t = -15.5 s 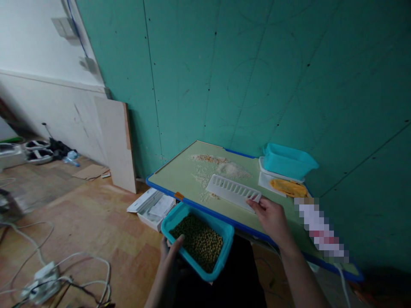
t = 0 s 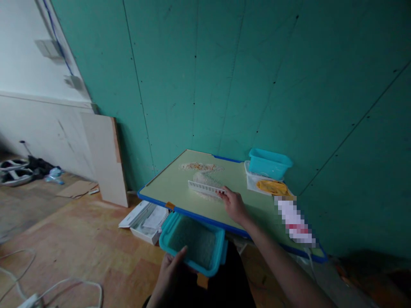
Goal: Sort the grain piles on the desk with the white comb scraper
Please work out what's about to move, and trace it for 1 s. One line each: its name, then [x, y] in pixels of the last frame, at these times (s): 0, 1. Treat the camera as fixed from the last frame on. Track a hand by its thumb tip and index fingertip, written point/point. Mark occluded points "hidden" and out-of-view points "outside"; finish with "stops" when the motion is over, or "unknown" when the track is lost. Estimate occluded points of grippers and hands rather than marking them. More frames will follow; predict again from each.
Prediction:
white comb scraper: [207, 189] [251, 180]
left hand: [187, 245]/[190, 267] [185, 249]/[189, 278]
right hand: [220, 194]/[215, 194] [253, 193]/[251, 192]

